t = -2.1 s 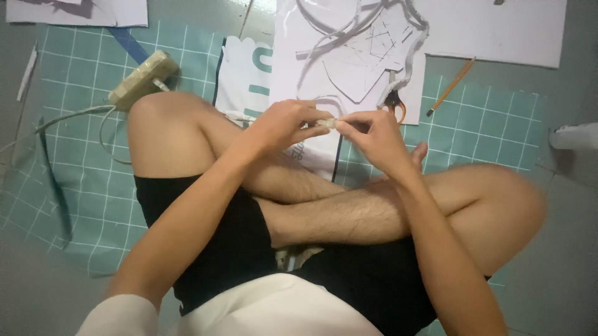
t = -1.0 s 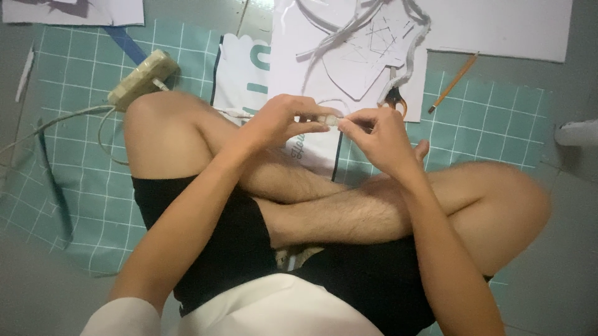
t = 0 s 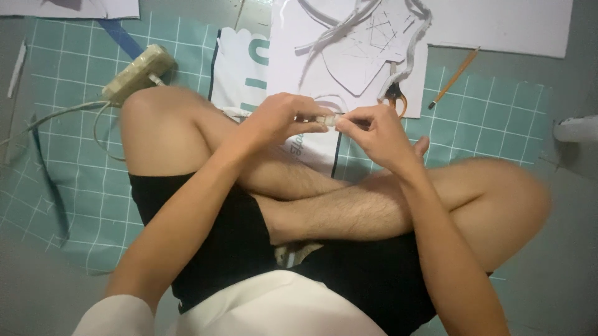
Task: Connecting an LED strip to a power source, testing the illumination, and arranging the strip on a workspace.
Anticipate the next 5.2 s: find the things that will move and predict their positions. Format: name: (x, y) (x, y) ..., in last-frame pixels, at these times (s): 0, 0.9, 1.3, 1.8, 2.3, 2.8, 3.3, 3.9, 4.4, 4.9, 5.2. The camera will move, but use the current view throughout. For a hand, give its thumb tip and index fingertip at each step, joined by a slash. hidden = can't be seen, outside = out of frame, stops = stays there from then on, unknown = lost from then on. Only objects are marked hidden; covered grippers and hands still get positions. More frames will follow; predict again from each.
bent white LED strip: (369, 52) (380, 40) (381, 38) (372, 37) (370, 38) (368, 40) (368, 40) (368, 44) stops
left hand: (325, 130)/(333, 113) (325, 131)/(329, 115) (322, 129)/(327, 112) (321, 124)/(320, 119) (324, 124)/(332, 111) (321, 125)/(330, 109) (323, 123)/(332, 108) (326, 127)/(334, 114) (324, 126)/(330, 111) (326, 128)/(328, 120) (327, 128)/(331, 116)

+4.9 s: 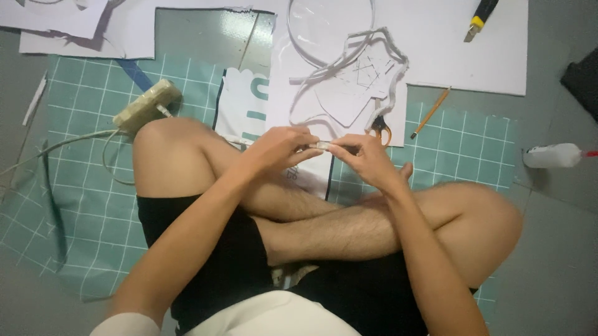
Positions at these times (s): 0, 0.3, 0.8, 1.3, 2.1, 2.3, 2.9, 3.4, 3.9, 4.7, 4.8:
white power cord with clear connector: (316, 146) (313, 146) (298, 138) (299, 134) (299, 138) (299, 136) (308, 145) stops
left hand: (317, 152)/(320, 145) (318, 153)/(322, 143) (300, 143)/(303, 135) (303, 141)/(309, 129) (299, 145)/(306, 128) (300, 145)/(306, 127) (307, 152)/(313, 135) (308, 151)/(315, 136) (310, 151)/(316, 135) stops
right hand: (331, 149)/(327, 146) (327, 149)/(324, 151) (365, 144)/(366, 152) (346, 131)/(346, 151) (330, 157)/(334, 159) (335, 148)/(341, 153) (330, 151)/(327, 149) (325, 151)/(326, 149) stops

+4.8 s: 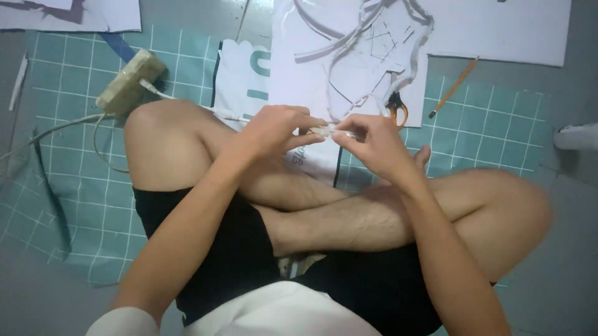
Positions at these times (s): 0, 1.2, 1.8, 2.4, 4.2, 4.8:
bent white LED strip: (379, 56) (376, 54) (376, 52) (376, 51) (386, 39) (388, 41)
white power cord with clear connector: (318, 131) (314, 129) (314, 128) (315, 130) (307, 144) (308, 145)
left hand: (322, 138)/(324, 125) (323, 136)/(325, 123) (322, 134)/(326, 119) (323, 134)/(327, 121) (312, 135)/(310, 125) (309, 136)/(315, 125)
right hand: (334, 137)/(335, 133) (343, 131)/(347, 130) (339, 132)/(342, 124) (336, 131)/(339, 122) (344, 143)/(346, 143) (341, 149)/(342, 145)

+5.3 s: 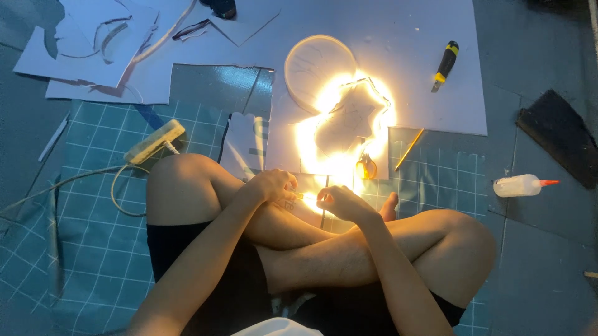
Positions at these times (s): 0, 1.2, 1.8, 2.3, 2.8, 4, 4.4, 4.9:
bent white LED strip: (347, 129) (331, 126) (322, 128) (333, 113) (330, 127) (335, 134) (336, 134) (343, 131)
coiled white strip: (320, 74) (320, 74) (320, 74) (320, 74) (313, 72) (310, 52) stops
left hand: (294, 195)/(297, 187) (294, 132)/(284, 119) (287, 132)/(276, 121) (299, 136)/(286, 121) (286, 120)/(290, 106) (298, 153)/(291, 142) (300, 155)/(294, 139) (305, 143)/(292, 138)
right hand: (320, 203)/(319, 200) (330, 159)/(339, 150) (356, 155)/(360, 155) (348, 157)/(351, 156) (344, 158)/(348, 158) (338, 165)/(345, 169) (337, 163)/(343, 168) (336, 160)/(343, 169)

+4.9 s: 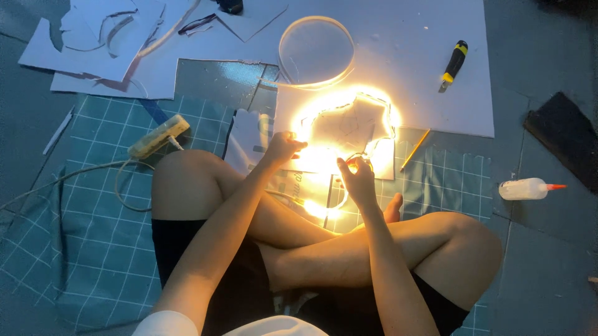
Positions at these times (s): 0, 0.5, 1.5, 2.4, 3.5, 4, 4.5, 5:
bent white LED strip: (346, 131) (347, 132) (342, 131) (341, 130) (340, 130) (341, 132) (337, 139) (340, 142)
left hand: (307, 142)/(295, 137) (306, 141)/(299, 139) (305, 148)/(294, 136) (304, 146)/(296, 132) (302, 144)/(296, 126) (306, 165)/(301, 151) (294, 204)/(293, 199) (300, 194)/(301, 182)
right hand: (339, 159)/(345, 168) (340, 157)/(344, 167) (338, 166)/(340, 166) (336, 170)/(340, 164) (341, 157)/(342, 162) (338, 168)/(340, 167) (342, 162)/(341, 166) (334, 173)/(339, 168)

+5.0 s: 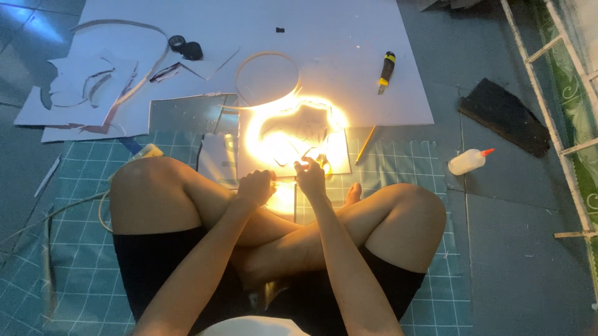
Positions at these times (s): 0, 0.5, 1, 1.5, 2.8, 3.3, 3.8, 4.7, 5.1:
white power cord with clear connector: (269, 189) (268, 188) (266, 187) (273, 185) (283, 182) (281, 174) stops
left hand: (273, 189)/(273, 179) (269, 189)/(269, 180) (268, 190)/(267, 187) (277, 191)/(274, 188) (286, 191)/(282, 183) (285, 184)/(287, 172) (273, 184)/(270, 180) (286, 184)/(283, 178) (288, 184)/(285, 179)
right hand: (294, 162)/(302, 160) (273, 185)/(289, 180) (273, 184)/(298, 191) (299, 197)/(312, 187) (296, 185)/(302, 183) (295, 178)/(302, 178) (297, 179)/(302, 175) (293, 175)/(300, 174) (296, 177)/(302, 182)

